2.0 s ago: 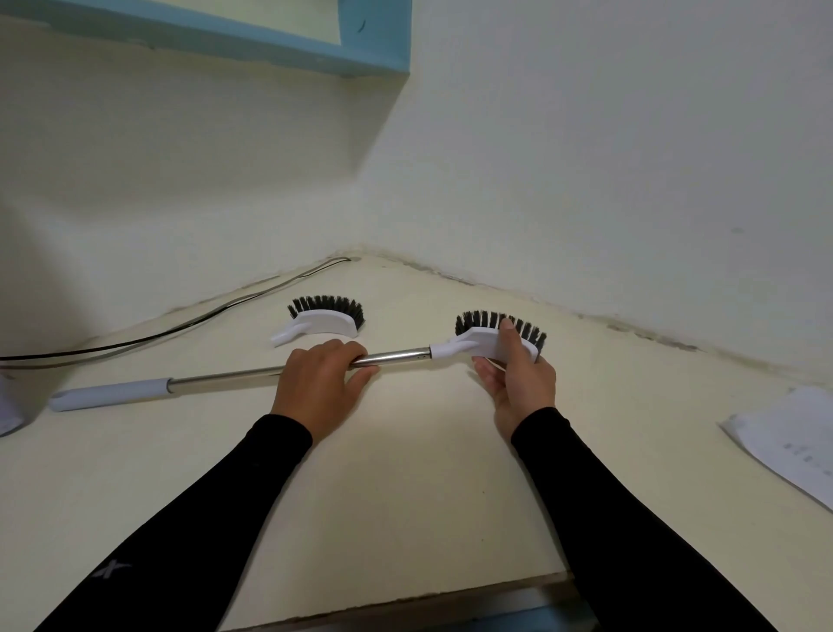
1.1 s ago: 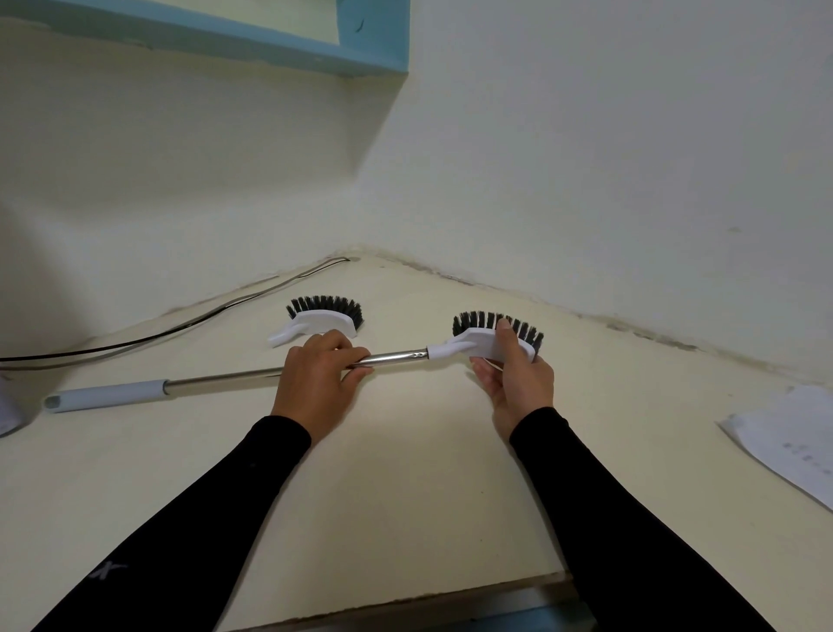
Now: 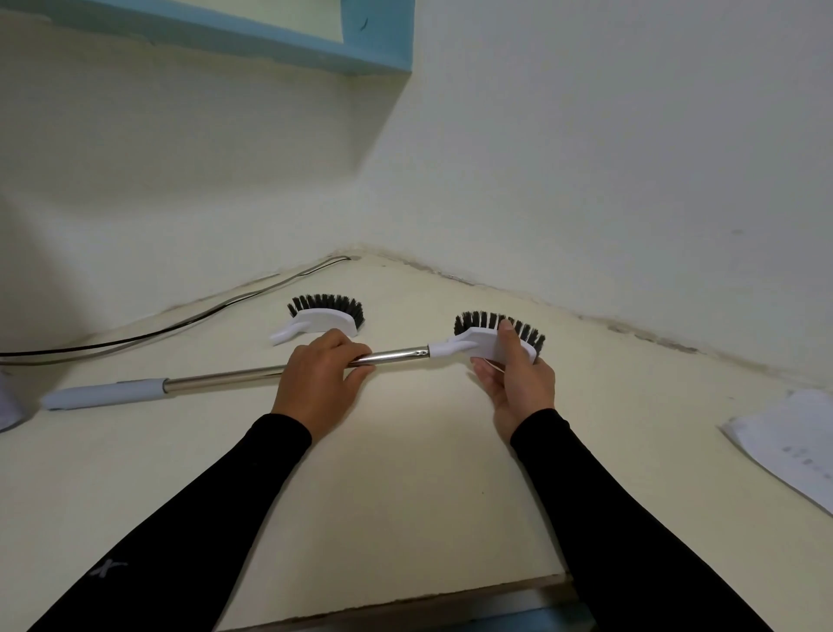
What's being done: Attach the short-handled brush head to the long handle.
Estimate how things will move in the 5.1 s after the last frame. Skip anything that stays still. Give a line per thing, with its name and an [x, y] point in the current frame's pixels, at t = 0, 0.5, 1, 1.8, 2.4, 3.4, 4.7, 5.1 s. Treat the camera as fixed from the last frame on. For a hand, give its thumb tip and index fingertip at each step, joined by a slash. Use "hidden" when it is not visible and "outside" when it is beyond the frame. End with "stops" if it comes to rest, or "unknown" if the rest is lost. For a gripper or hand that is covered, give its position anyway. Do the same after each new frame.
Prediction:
long metal handle with pale blue grip: [237, 375] [240, 375] [240, 374] [242, 373] [245, 369] [245, 370] [231, 368] [253, 368]
left hand: [368, 367]/[366, 361] [369, 358]/[364, 362] [369, 362]/[368, 361] [369, 360]/[369, 357] [397, 346]/[364, 373] [397, 358]/[382, 367] [422, 381]/[391, 381] [411, 339]/[393, 357]

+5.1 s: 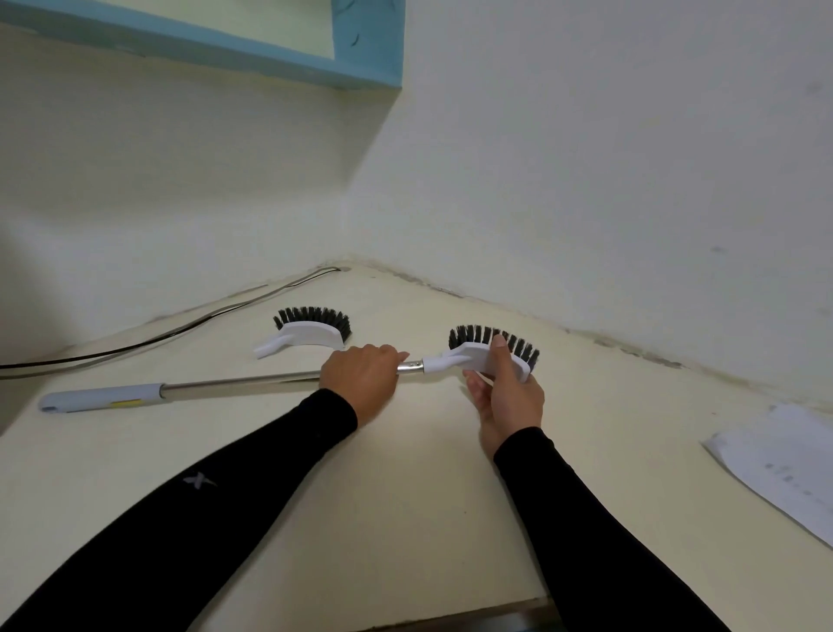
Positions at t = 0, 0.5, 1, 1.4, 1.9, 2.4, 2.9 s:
long metal handle with pale blue grip: [234, 383] [225, 379] [242, 379] [250, 378] stops
left hand: [397, 354]/[379, 372] [404, 394]/[383, 391] [397, 355]/[389, 372] [396, 375]/[396, 360] [397, 369]/[402, 367] [399, 369]/[403, 369] [376, 390]/[370, 350]
right hand: [495, 339]/[486, 356] [496, 342]/[490, 357] [500, 340]/[493, 356] [504, 341]/[499, 358] [501, 357]/[511, 361] [500, 376]/[508, 373] [498, 385]/[543, 361]

